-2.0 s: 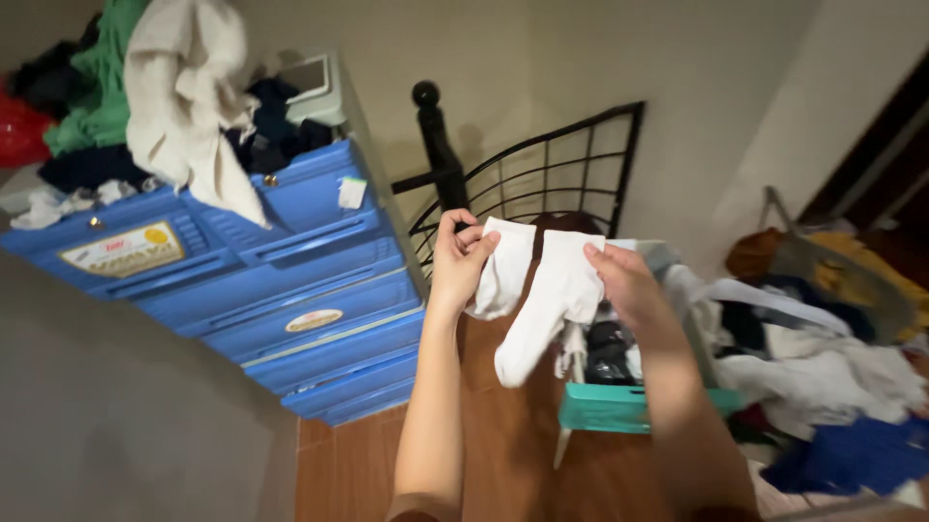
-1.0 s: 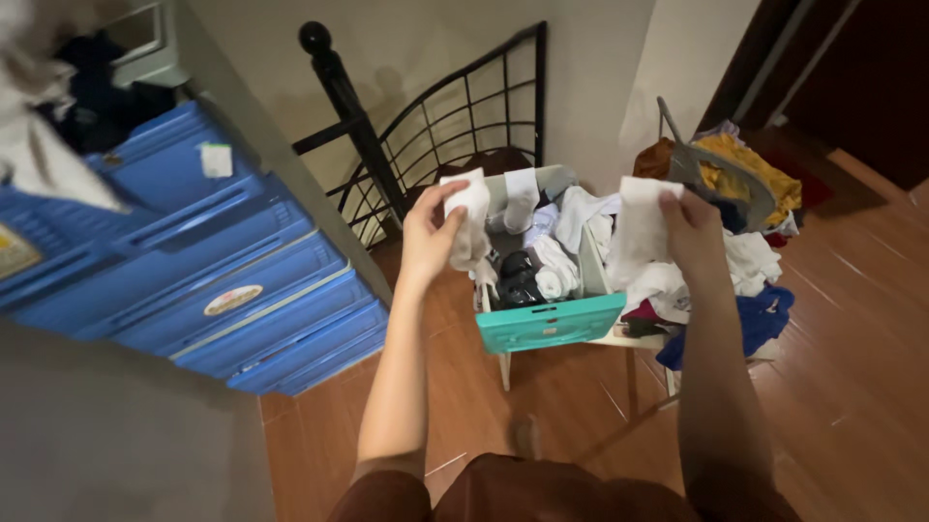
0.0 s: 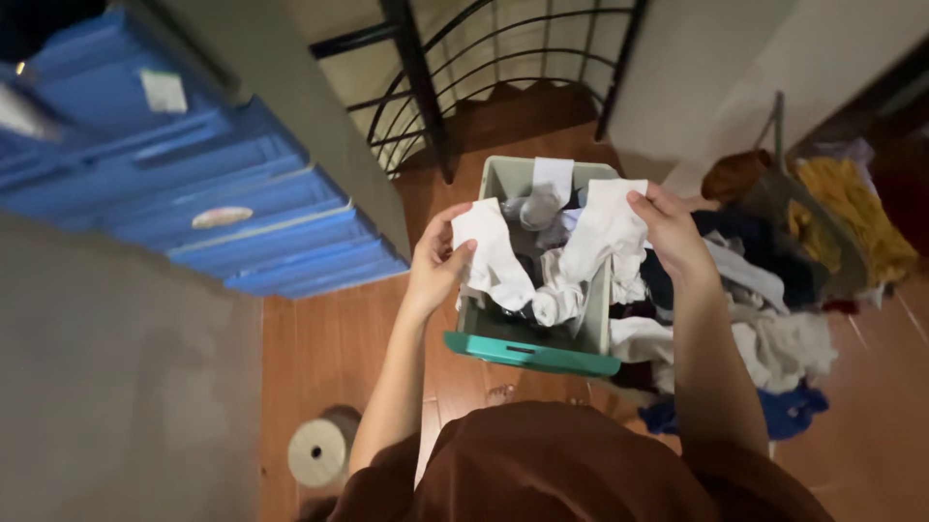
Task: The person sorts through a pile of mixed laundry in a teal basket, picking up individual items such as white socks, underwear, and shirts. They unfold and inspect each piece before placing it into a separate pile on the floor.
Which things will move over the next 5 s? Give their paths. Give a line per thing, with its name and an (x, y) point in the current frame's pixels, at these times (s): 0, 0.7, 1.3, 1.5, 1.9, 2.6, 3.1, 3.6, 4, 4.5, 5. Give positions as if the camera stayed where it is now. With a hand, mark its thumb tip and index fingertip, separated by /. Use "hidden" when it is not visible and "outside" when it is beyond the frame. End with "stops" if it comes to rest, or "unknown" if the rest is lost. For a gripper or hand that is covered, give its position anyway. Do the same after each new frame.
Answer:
white ankle sock: (492, 255) (534, 224) (472, 244) (473, 241) (469, 228) (474, 157) (497, 166) (539, 138) (518, 155) (531, 161) (531, 161)
white ankle sock: (602, 229) (547, 198) (482, 212) (482, 209) (476, 195) (510, 129) (527, 143) (561, 113) (545, 157) stops
crumpled white cloth: (562, 278) (562, 278) (577, 218) (586, 186) (591, 167) hidden hidden hidden hidden hidden hidden
bluish-white sock: (547, 190) (547, 190) (547, 190) (547, 190) (547, 190) (547, 190) (571, 149) (582, 173) stops
pale lavender-white garment: (737, 270) (737, 270) (737, 270) (737, 270) (737, 270) (737, 270) (737, 270) (737, 270) (691, 195) outside (812, 280)
white and purple socks: hidden hidden hidden hidden hidden hidden hidden hidden hidden (672, 244) (699, 232)
left hand: (475, 244)/(469, 211) (531, 210)/(513, 204) (463, 221)/(454, 220) (462, 216)/(452, 214) (459, 207)/(451, 202) (469, 151)/(463, 143) (494, 157)/(486, 142) (539, 115)/(522, 88) (545, 185)/(548, 139) (646, 230)/(651, 212) (692, 231)/(683, 208)
right hand: (633, 198)/(621, 192) (550, 171)/(537, 171) (582, 194)/(585, 190) (588, 155)/(589, 155) (578, 121)/(578, 122) (556, 135)/(579, 149) (589, 128)/(597, 118) (648, 157)/(648, 143) (676, 220)/(679, 212) outside (753, 271)/(749, 250)

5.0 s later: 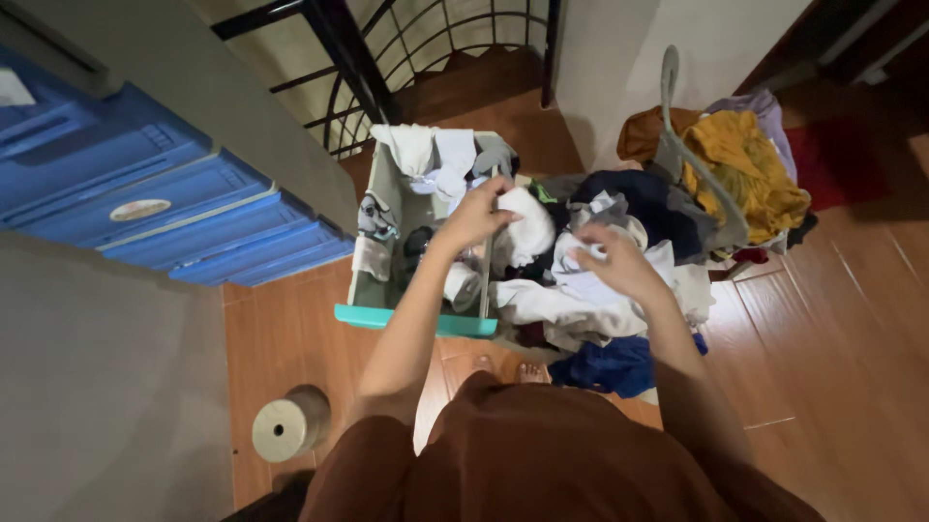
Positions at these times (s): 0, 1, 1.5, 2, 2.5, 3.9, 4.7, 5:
white and purple socks: (525, 222) (587, 186) (552, 178) hidden hidden hidden (498, 243) (498, 243)
black underwear: (549, 249) (549, 249) (553, 229) (546, 238) (554, 233) (624, 227) (609, 338) (611, 356)
left hand: (519, 221)/(512, 198) (503, 237)/(504, 222) (561, 251)/(542, 250) (528, 263)/(524, 260) (542, 231)/(528, 227) (561, 251)/(553, 218) (573, 352)/(554, 315) (569, 289)/(548, 278)
right hand: (573, 259)/(576, 238) (611, 193)/(627, 177) (568, 193)/(580, 177) (574, 228)/(564, 222) (577, 234)/(586, 231) (733, 280)/(730, 250) (660, 336)/(667, 316) (667, 285)/(671, 270)

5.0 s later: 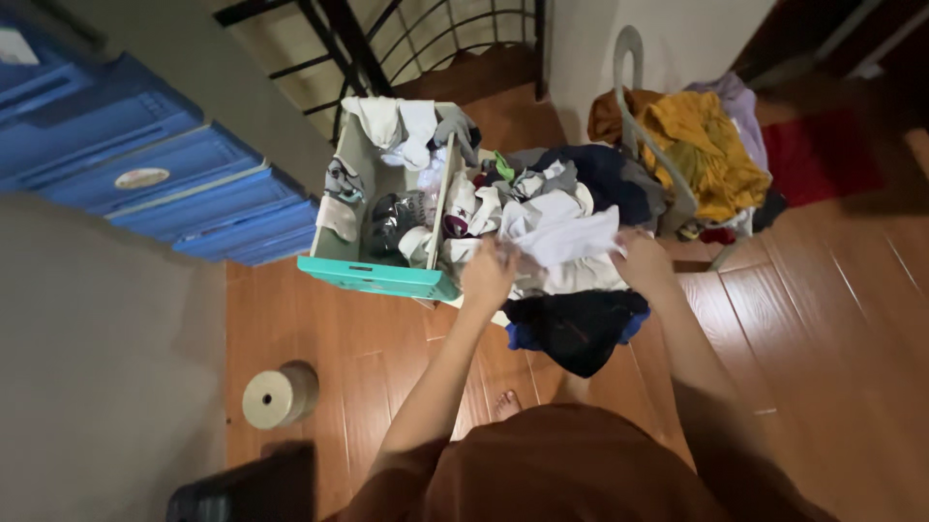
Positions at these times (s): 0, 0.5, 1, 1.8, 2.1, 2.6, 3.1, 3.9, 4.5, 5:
pale lavender-white garment: (560, 233) (564, 253) stops
white sock with gray sole: (544, 181) (551, 196) (549, 173) (481, 165) (462, 179) (478, 203) (513, 188) (399, 81) (376, 111) (376, 111)
plain white sock: hidden (485, 214) (485, 214) (485, 214) (485, 214) (485, 214) (485, 214) (485, 214) (507, 178) (511, 194)
left hand: (516, 256)/(497, 246) (552, 269)/(564, 261) (532, 190)/(524, 192) (411, 164)/(418, 151) (381, 172)/(384, 165) (392, 239)/(405, 234) (446, 237)/(453, 228) (393, 157)/(365, 124) (471, 177)/(459, 130) (482, 141)/(485, 160)
right hand: (613, 255)/(618, 241) (566, 197)/(552, 176) (569, 159)/(567, 158) (562, 163)/(566, 154) (535, 165)/(538, 156) (554, 186)/(540, 180) (581, 173)/(587, 164) (470, 77)/(465, 62) (512, 164)/(510, 157) (519, 165)/(514, 161)

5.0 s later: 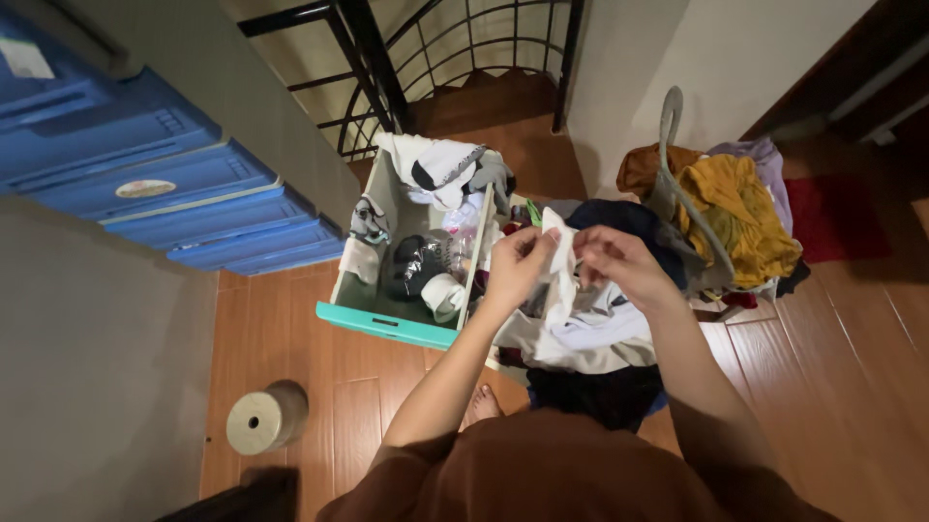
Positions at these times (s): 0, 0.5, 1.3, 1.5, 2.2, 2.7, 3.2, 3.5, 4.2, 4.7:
white and purple socks: (489, 271) (489, 271) (489, 271) (489, 271) (497, 260) (535, 301) (528, 302) (505, 303) hidden hidden
plain white sock: (559, 265) (535, 262) (475, 178) (468, 149) (455, 173) stops
bundled white socks: hidden hidden hidden hidden hidden hidden (511, 257) (430, 234) (318, 259) (310, 261)
black socks in clear plastic: (417, 265) (417, 265) (417, 265) (417, 265) (417, 265) (417, 265) (417, 265) (417, 265) (417, 265) (404, 218)
left hand: (555, 233)/(554, 250) (506, 256)/(515, 261) (428, 209)/(422, 209) (423, 168)/(412, 163) (429, 223)/(428, 204) (498, 267)/(505, 259) (510, 271)/(497, 243) (432, 266)/(401, 229) (335, 275)/(300, 269) (325, 278)/(291, 272)
right hand: (586, 255)/(577, 245) (548, 243)/(539, 246) (480, 151)/(480, 156) (479, 115)/(484, 108) (500, 261)/(501, 243) (535, 304)/(537, 283) (527, 304)/(533, 284) (509, 295)/(507, 279) (411, 270)/(415, 262) (394, 236)/(393, 242)

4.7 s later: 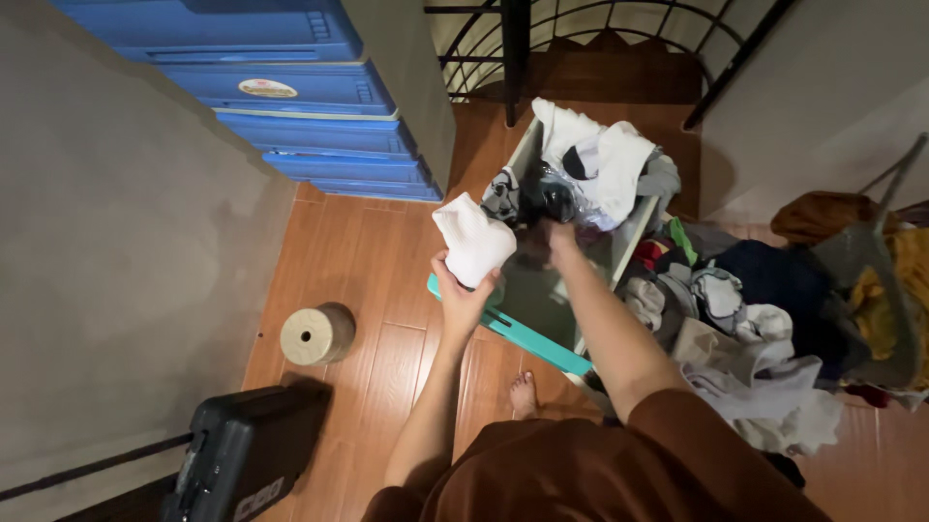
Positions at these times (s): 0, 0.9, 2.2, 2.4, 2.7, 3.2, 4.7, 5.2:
bundled white socks: (475, 241) (472, 239) (491, 270) stops
black socks in clear plastic: (549, 200) (549, 233) stops
pink and white socks: hidden hidden (516, 277) (514, 288) (533, 310) stops
gray sock: hidden hidden (685, 306) (685, 306) (685, 306) (704, 316) (617, 350) (602, 348)
black, white and blue patterned sock: (716, 293) (716, 293) (716, 293) (716, 293) (716, 293) (716, 293) (716, 293) (776, 308)
left hand: (497, 271)/(458, 251) (489, 268)/(451, 248) (503, 257)/(507, 253) (517, 257)/(522, 254) (544, 311)/(538, 312) (657, 290)/(658, 271) (694, 380)/(699, 357) (696, 336)/(707, 299)
right hand: (541, 221)/(536, 227) (572, 237)/(578, 223) (576, 284)/(572, 276) (533, 301)/(537, 297) (561, 313)/(558, 308) (721, 304)/(718, 308) (760, 347)/(790, 313) (845, 327)/(831, 320)

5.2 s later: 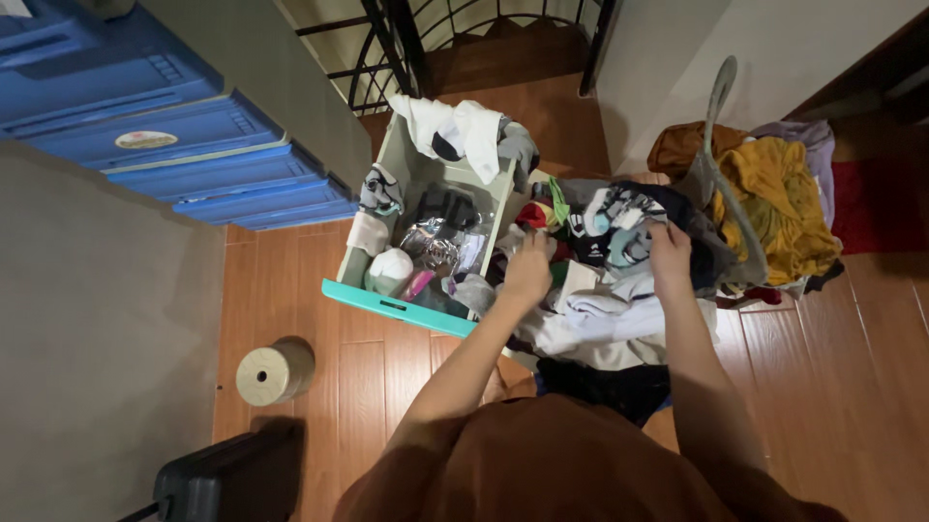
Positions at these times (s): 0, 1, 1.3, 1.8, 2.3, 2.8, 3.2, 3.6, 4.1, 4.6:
black, white and blue patterned sock: (621, 228) (588, 227) (595, 239) stops
red and yellow rolled socks: (534, 216) (390, 256) (386, 261) (377, 273) (377, 273) hidden hidden hidden hidden hidden
red and white striped socks: hidden (533, 256) (526, 258) (552, 237) (563, 227) (403, 246) (371, 266) (369, 263) (367, 260) (368, 250)
lime green sock: (557, 202) (557, 202) (557, 202) (557, 202) (557, 202) (557, 202) (557, 202) (557, 202) (530, 203) (535, 208)
left hand: (542, 265)/(542, 230) (385, 255)/(374, 245) (396, 272)/(374, 273) (525, 267)/(523, 222) (539, 238)/(530, 226) (374, 248)/(364, 230) (380, 270)/(369, 277) (400, 281)/(386, 270) (390, 269)/(383, 262) (389, 266)/(385, 257)
right hand: (654, 225)/(646, 221) (557, 246)/(557, 236) (530, 269)/(531, 251) (568, 232)/(558, 221) (607, 197)/(600, 184) (419, 250)/(427, 233) (410, 293)/(383, 296) (515, 203)/(514, 195) (535, 225)/(534, 218) (539, 230)/(548, 218)

